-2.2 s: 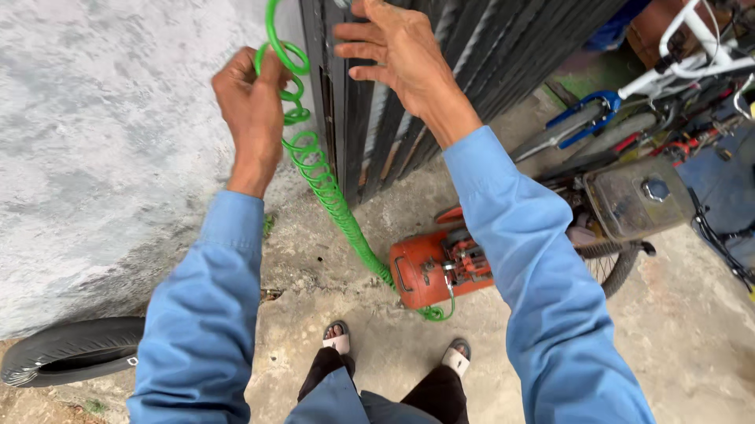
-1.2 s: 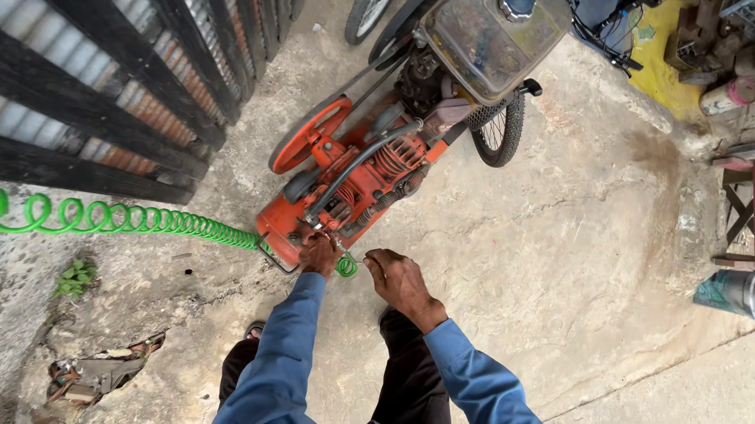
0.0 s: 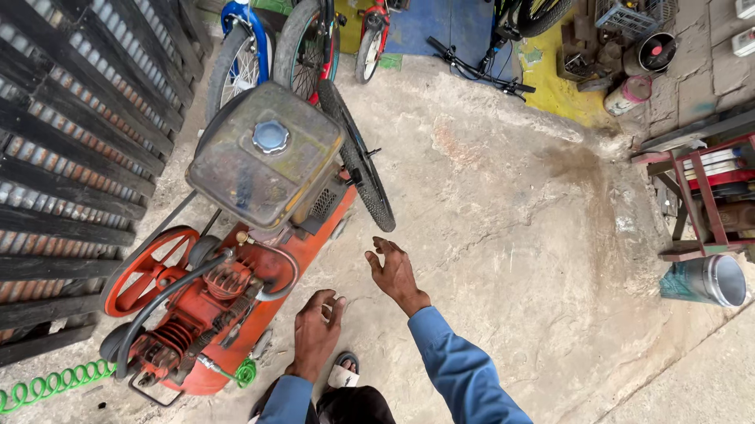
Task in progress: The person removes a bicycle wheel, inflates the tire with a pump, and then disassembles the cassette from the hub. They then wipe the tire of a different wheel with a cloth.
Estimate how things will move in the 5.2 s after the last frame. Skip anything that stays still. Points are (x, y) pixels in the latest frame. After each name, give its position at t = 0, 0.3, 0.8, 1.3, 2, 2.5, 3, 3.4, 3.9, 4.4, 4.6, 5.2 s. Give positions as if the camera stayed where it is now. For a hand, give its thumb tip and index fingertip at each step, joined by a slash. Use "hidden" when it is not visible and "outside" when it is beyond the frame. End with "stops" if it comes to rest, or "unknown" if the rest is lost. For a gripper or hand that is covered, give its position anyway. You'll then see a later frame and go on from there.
bicycle wheel with knobby black tire and blue rim decals: (357, 155) (359, 151) (359, 155) (423, 133) (530, 5) outside outside outside outside outside outside outside
left hand: (343, 303)/(332, 297) (381, 242)/(371, 238) (400, 147)/(390, 147) (457, 81)/(446, 84) outside outside outside outside outside outside outside outside
right hand: (369, 253)/(375, 239) (374, 191)/(380, 185) (344, 158)/(354, 157) (438, 109)/(440, 105) outside outside outside outside outside outside outside outside

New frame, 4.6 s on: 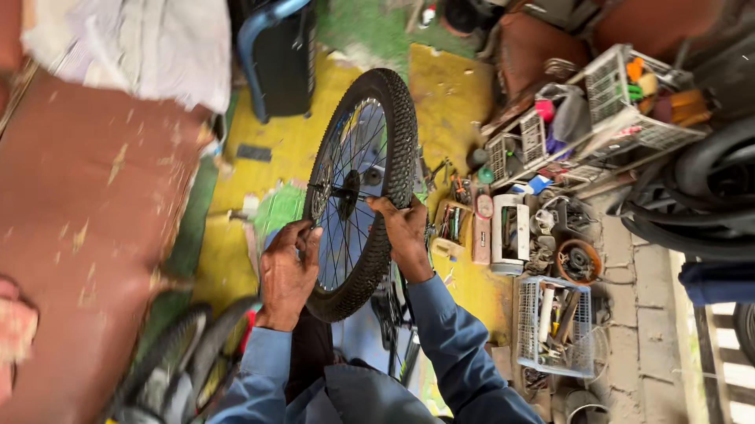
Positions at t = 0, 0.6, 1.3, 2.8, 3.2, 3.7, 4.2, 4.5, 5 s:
bicycle wheel with knobby black tire and blue rim decals: (356, 194) (404, 102) (489, 83) (497, 70) (478, 88) (469, 121) (470, 134) (468, 144) (464, 164)
left hand: (320, 232)/(308, 224) (346, 65)/(340, 66) (483, 51)/(482, 52) (560, 53)/(554, 63) (506, 79)/(499, 88) (475, 113)/(471, 124) (479, 138)/(487, 143) (492, 152)/(501, 155) (503, 155)/(506, 159)
right hand: (375, 202)/(378, 200) (423, 105)/(425, 114) (500, 82)/(497, 93) (492, 58)/(482, 61) (484, 78)/(473, 88) (474, 113)/(463, 120) (481, 115)/(475, 131) (415, 160)/(404, 170) (414, 197)/(401, 204)

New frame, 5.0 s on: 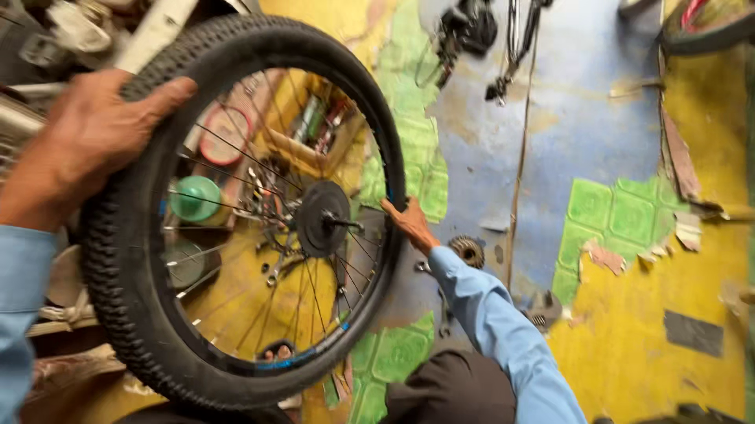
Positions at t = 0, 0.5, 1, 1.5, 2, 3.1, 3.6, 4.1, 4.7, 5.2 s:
bicycle wheel with knobby black tire and blue rim decals: (271, 217) (345, 214) (346, 211) (348, 198) (340, 200) (369, 211) stops
dark metal sprocket cassette: (466, 252) (466, 252) (466, 252) (462, 247) (485, 246) (539, 235) stops
left hand: (183, 89)/(163, 107) (240, 123)/(225, 133) (256, 138)/(227, 144) (260, 139)/(237, 151) (251, 144)/(230, 148) (276, 149)/(253, 144) (324, 153)/(318, 141) (304, 172)/(301, 154) (313, 177)/(307, 162) (316, 180)/(310, 164)
right hand: (388, 200)/(407, 198) (449, 193)/(475, 189) (481, 223)/(486, 207) (462, 263)/(474, 233) (472, 256)/(501, 238) (534, 228)/(562, 228) (435, 212)/(438, 189) (392, 221)/(397, 201) (383, 215)/(391, 199) (382, 219)/(391, 196)

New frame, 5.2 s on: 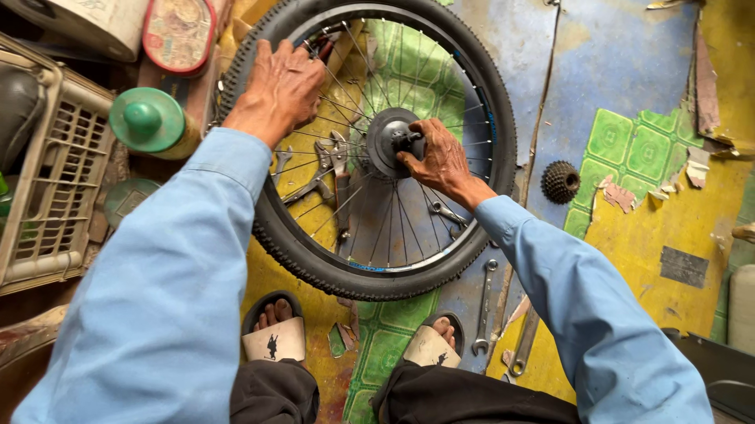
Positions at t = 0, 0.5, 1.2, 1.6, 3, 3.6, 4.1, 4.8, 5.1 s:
left hand: (315, 103)/(307, 80) (320, 104)/(310, 83) (312, 102)/(302, 83) (310, 105)/(300, 85) (349, 110)/(354, 97) (440, 115)/(407, 111) (440, 113)/(411, 113) (432, 110)/(403, 112) (433, 110)/(405, 113)
right hand: (400, 156)/(412, 128) (406, 147)/(410, 132) (406, 146)/(409, 133) (408, 151)/(412, 127) (427, 149)/(426, 135) (588, 165)/(593, 159) (544, 196)/(577, 172) (544, 189)/(584, 171) (548, 187)/(579, 176)

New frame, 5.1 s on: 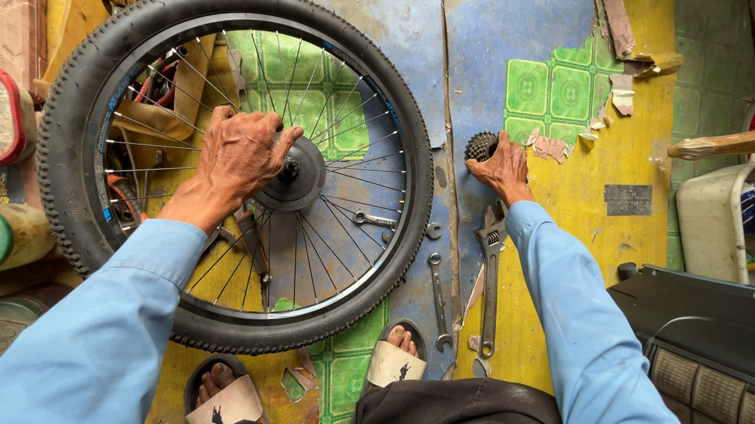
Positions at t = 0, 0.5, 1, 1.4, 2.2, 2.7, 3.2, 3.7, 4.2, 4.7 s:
dark metal sprocket cassette: (483, 151) (461, 122) (239, 213) (222, 211) (231, 202) (233, 197) (231, 193) (264, 191) (266, 191) (276, 184)
left hand: (298, 134)/(271, 144) (337, 122)/(318, 118) (196, 125)/(276, 155) (170, 136)/(262, 161) (184, 140)/(259, 160) (193, 136)/(257, 157) (253, 214)/(209, 110) (264, 243)/(224, 117) (175, 146)/(247, 124) (272, 255)/(225, 111)
right hand: (473, 161)/(502, 140) (447, 141)/(467, 99) (272, 244)/(241, 187) (271, 235)/(241, 214) (294, 242)/(253, 193) (296, 240)/(256, 195) (289, 213)/(254, 189) (317, 189)/(299, 188) (323, 180)/(278, 178) (336, 164)/(322, 181)

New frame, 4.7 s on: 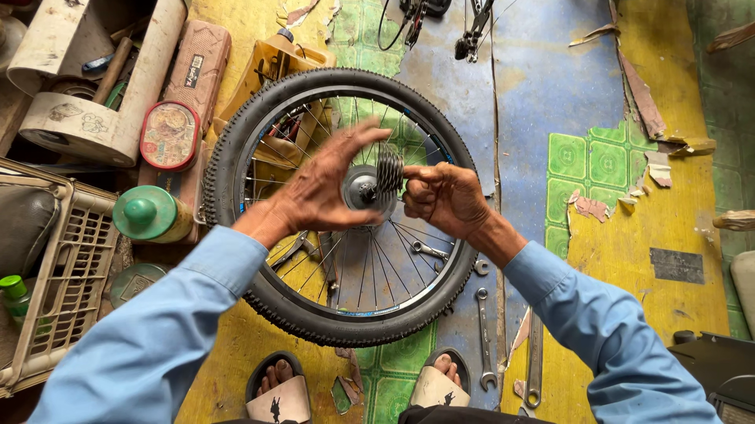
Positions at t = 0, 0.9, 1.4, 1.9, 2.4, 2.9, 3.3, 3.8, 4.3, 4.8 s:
dark metal sprocket cassette: (388, 174) (389, 180) (387, 169) (387, 178) (385, 177) (386, 179) (385, 178) (388, 175) (378, 171) (373, 189)
left hand: (384, 216)/(373, 120) (381, 217)/(359, 111) (413, 209)/(369, 128) (407, 212)/(369, 139) (409, 214)/(365, 133) (406, 214)/(370, 138) (410, 214)/(367, 147) (404, 215)/(369, 149) (361, 163)/(379, 172) (350, 165)/(360, 171)
right hand: (429, 167)/(416, 180) (429, 166)/(403, 177) (434, 157)/(426, 179) (419, 172)/(399, 183) (417, 173)/(397, 183) (420, 180)/(416, 193) (418, 179)/(407, 185) (398, 190)/(394, 174) (392, 203)/(390, 171) (399, 197)/(406, 168)

